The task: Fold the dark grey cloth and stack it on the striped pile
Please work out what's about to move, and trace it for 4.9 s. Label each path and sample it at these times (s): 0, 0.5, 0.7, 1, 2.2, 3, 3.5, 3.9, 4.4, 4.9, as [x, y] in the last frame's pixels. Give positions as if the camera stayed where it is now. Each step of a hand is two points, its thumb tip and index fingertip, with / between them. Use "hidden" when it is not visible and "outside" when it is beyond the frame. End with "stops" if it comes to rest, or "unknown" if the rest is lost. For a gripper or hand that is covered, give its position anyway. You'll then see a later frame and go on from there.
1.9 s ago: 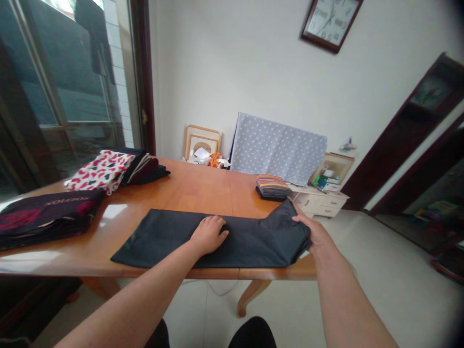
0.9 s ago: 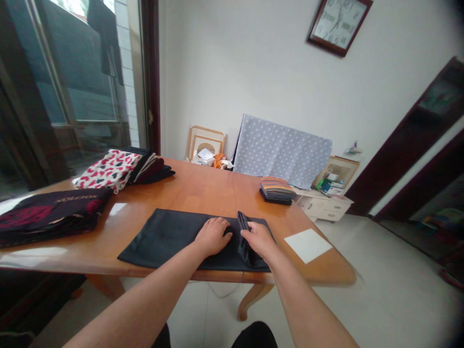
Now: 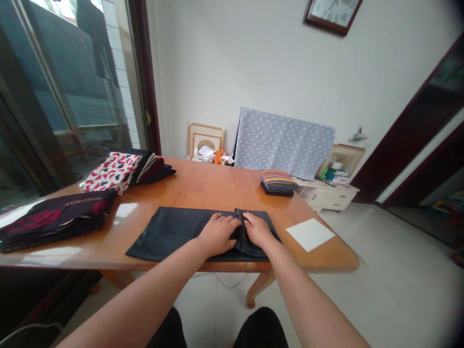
dark grey cloth: [202, 233] [204, 235] [204, 234] [205, 234] [213, 239] [212, 239] [223, 235] [238, 237] stops
left hand: [234, 243]/[241, 230] [234, 252]/[243, 251] [233, 246]/[242, 246] [229, 250]/[237, 248] [198, 247]/[202, 247] [161, 224]/[146, 227] [185, 214]/[184, 212] [226, 233]/[222, 231] [226, 228]/[220, 231] [219, 233]/[219, 233]
right hand: [247, 223]/[243, 215] [239, 225]/[239, 216] [239, 223]/[239, 214] [238, 223]/[240, 215] [229, 235]/[234, 221] [280, 224]/[275, 221] [283, 232]/[278, 227] [283, 234]/[278, 228] [255, 226]/[252, 228] [235, 234]/[242, 225]

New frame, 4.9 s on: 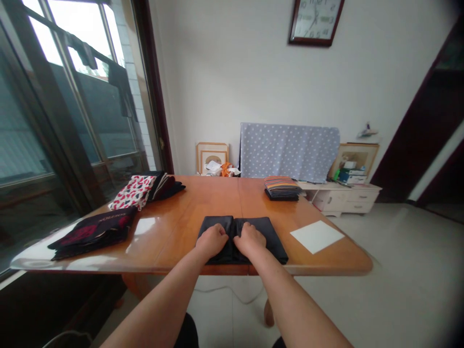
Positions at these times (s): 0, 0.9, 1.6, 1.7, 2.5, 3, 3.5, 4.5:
dark grey cloth: [238, 240] [239, 241] [259, 240] [259, 240] [239, 239] [240, 239] [242, 240] [246, 240]
left hand: [223, 238]/[223, 238] [231, 237]/[227, 234] [231, 237]/[227, 235] [231, 238]/[227, 235] [231, 238]/[226, 235] [235, 242]/[227, 235] [238, 234]/[234, 236] [245, 238]/[240, 227]
right hand: [238, 238]/[244, 230] [251, 232]/[250, 232] [311, 220]/[307, 219] [308, 220]/[304, 219] [250, 230]/[252, 236] [244, 235]/[247, 224] [243, 234]/[248, 224] [286, 231]/[290, 242]

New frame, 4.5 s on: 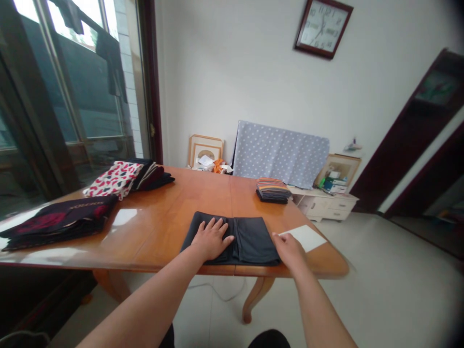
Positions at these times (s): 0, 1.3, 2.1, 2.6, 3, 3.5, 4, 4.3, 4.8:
dark grey cloth: [234, 240] [196, 241] [204, 237] [205, 236] [210, 251] [209, 332] outside outside outside
left hand: [234, 238]/[229, 226] [177, 267]/[184, 265] [194, 227]/[189, 230] [204, 221]/[203, 221] [202, 239]/[202, 227] [209, 332]/[218, 274] outside/[210, 323] outside/[214, 312] outside/[216, 320]
right hand: [275, 233]/[277, 244] [198, 228]/[199, 235] [220, 240]/[219, 235] [220, 246]/[219, 239] [233, 244]/[256, 207] [233, 294]/[237, 288] outside outside outside

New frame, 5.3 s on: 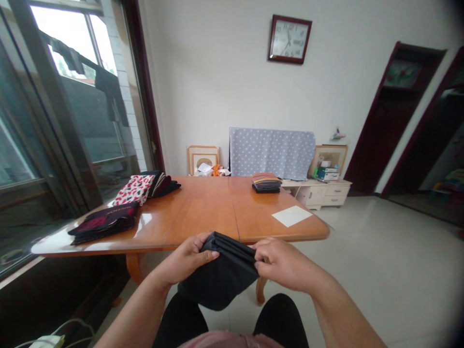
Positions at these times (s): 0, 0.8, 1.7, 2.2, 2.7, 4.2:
dark grey cloth: [220, 272] [227, 279] [245, 261] [239, 260] stops
left hand: [221, 255]/[227, 246] [236, 260]/[236, 250] [218, 264]/[220, 257] [207, 233]/[212, 240] [200, 230]/[215, 237] [215, 242]/[226, 237]
right hand: [257, 267]/[262, 273] [241, 273]/[238, 252] [257, 239]/[254, 232] [256, 228]/[251, 222] [256, 228]/[253, 223] [271, 223]/[254, 227]

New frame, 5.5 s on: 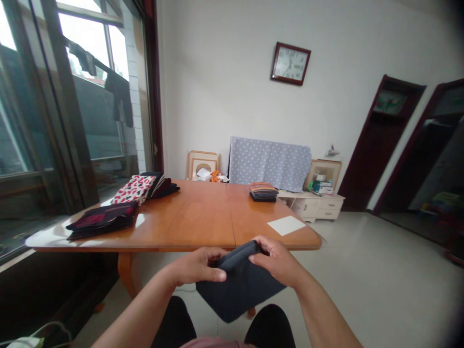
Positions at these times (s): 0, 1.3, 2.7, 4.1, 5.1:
dark grey cloth: [238, 284] [229, 259] [243, 232] [266, 180] [265, 180]
left hand: [227, 277]/[238, 266] [225, 244]/[232, 237] [226, 230]/[230, 225] [257, 177]/[258, 175] [258, 178]/[257, 176]
right hand: [252, 258]/[249, 253] [259, 257]/[251, 231] [268, 226]/[262, 222] [277, 180]/[275, 177] unknown

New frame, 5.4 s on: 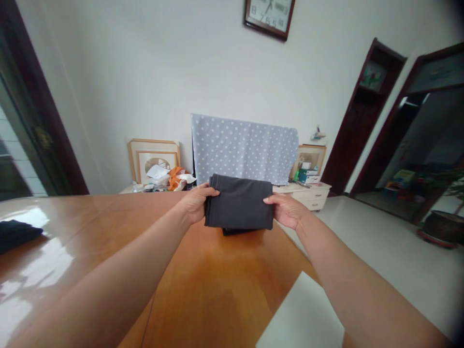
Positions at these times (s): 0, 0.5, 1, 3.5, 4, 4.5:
dark grey cloth: [240, 203] [233, 290] [232, 310] [213, 275] [228, 214] [243, 191]
left hand: [220, 195]/[222, 186] [181, 308]/[199, 299] [176, 292]/[181, 281] [168, 270]/[192, 263] [203, 213]/[208, 208] [230, 189]/[230, 186]
right hand: [265, 203]/[260, 194] [279, 291]/[265, 279] [289, 288]/[288, 297] [231, 242]/[231, 233] [259, 213]/[254, 203] [266, 193]/[265, 188]

